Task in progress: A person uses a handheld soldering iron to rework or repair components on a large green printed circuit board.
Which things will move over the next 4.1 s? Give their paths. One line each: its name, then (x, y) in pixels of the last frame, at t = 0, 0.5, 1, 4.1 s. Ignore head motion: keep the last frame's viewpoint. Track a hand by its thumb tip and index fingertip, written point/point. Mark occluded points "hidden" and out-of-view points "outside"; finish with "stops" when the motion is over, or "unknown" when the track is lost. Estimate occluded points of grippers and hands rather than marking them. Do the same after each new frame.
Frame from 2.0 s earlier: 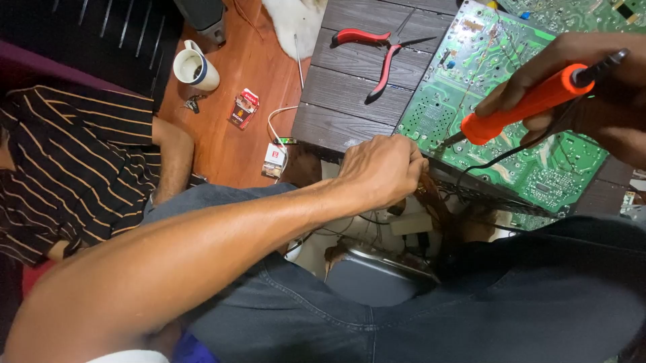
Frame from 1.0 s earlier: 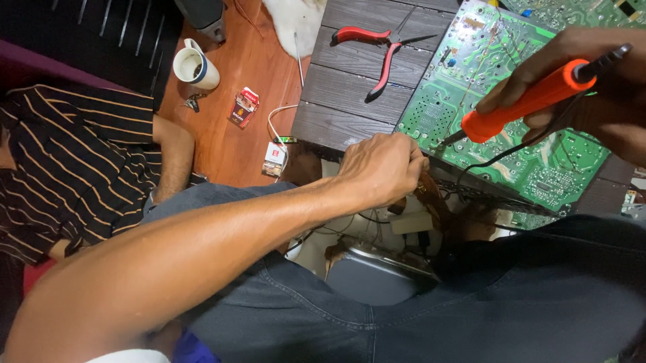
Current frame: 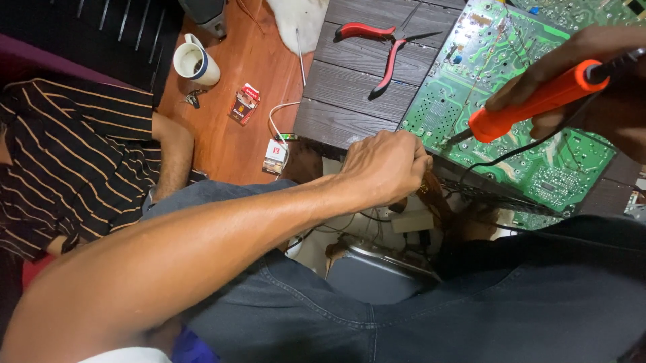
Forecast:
orange soldering iron: (533, 102) (529, 102) (519, 101) (522, 92)
left hand: (425, 159)/(407, 178) (426, 160)/(405, 179) (432, 162)/(408, 179) (412, 158)/(399, 172)
right hand: (530, 129)/(521, 111) (529, 122)/(514, 103) (531, 105)/(504, 103) (514, 116)/(511, 94)

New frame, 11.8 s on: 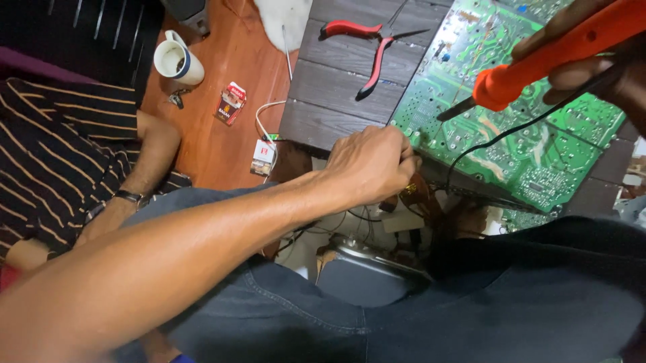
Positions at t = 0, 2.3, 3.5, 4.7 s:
orange soldering iron: (550, 56) (557, 30) outside outside
left hand: (410, 159)/(394, 178) (410, 164)/(385, 170) (408, 162)/(402, 171) (462, 284)/(505, 242)
right hand: (570, 48)/(548, 29) (619, 35)/(560, 27) outside outside

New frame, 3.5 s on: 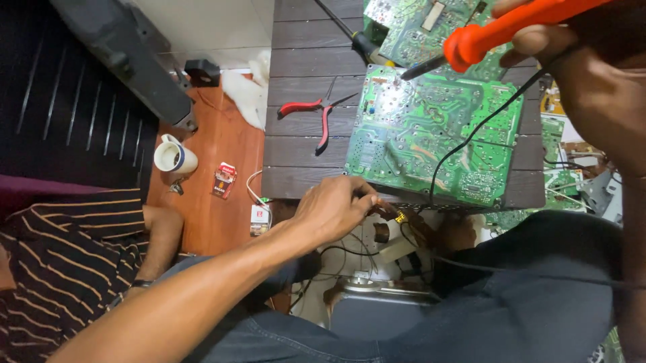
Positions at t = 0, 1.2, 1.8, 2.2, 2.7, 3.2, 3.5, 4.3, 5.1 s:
orange soldering iron: (510, 26) (579, 15) outside (520, 15) (474, 33) (465, 27) (467, 24) (455, 25) (440, 34)
left hand: (373, 196)/(372, 204) (429, 285)/(462, 243) (385, 281)/(348, 303) (372, 194)/(356, 208) (378, 187)/(377, 202) (377, 193)/(374, 200) (383, 194)/(375, 200) (375, 199)/(372, 205) (376, 198)/(372, 207)
right hand: (526, 20)/(513, 4) (608, 13)/outside outside (517, 14)/outside (469, 35)/(484, 10) (460, 27)/(475, 2) (462, 20)/(478, 3) (453, 20)/(467, 4) (441, 34)/(442, 17)

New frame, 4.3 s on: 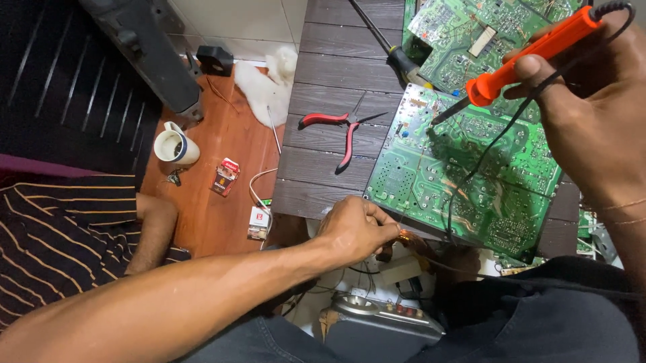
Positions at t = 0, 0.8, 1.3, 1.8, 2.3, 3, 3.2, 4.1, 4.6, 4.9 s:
orange soldering iron: (525, 61) (505, 68) (486, 81) (509, 68) (500, 74) (488, 75) (487, 74) (479, 60) (489, 68) (501, 69)
right hand: (523, 56)/(543, 41) (505, 68)/(511, 50) (485, 90)/(486, 68) (505, 69)/(522, 47) (500, 75)/(507, 55) (497, 83)/(497, 61) (506, 86)/(498, 61) (465, 62)/(501, 38) (490, 75)/(505, 47) (505, 72)/(501, 53)

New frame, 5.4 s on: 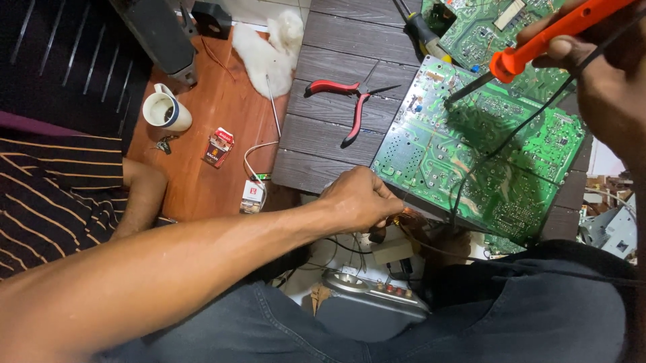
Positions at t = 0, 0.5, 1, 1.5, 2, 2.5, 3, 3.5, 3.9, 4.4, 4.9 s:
orange soldering iron: (552, 35) (559, 37) (557, 39) (554, 40) (544, 43) (537, 43) (532, 39) (528, 38) (537, 38) stops
right hand: (556, 41)/(543, 29) (569, 31)/(552, 24) (570, 32)/(546, 27) (564, 37)/(544, 29) (555, 45)/(538, 33) (536, 45)/(526, 40) (531, 34)/(529, 31) (524, 39)/(532, 39) (541, 48)/(549, 44) (537, 49)/(542, 39) (543, 46)/(548, 30)

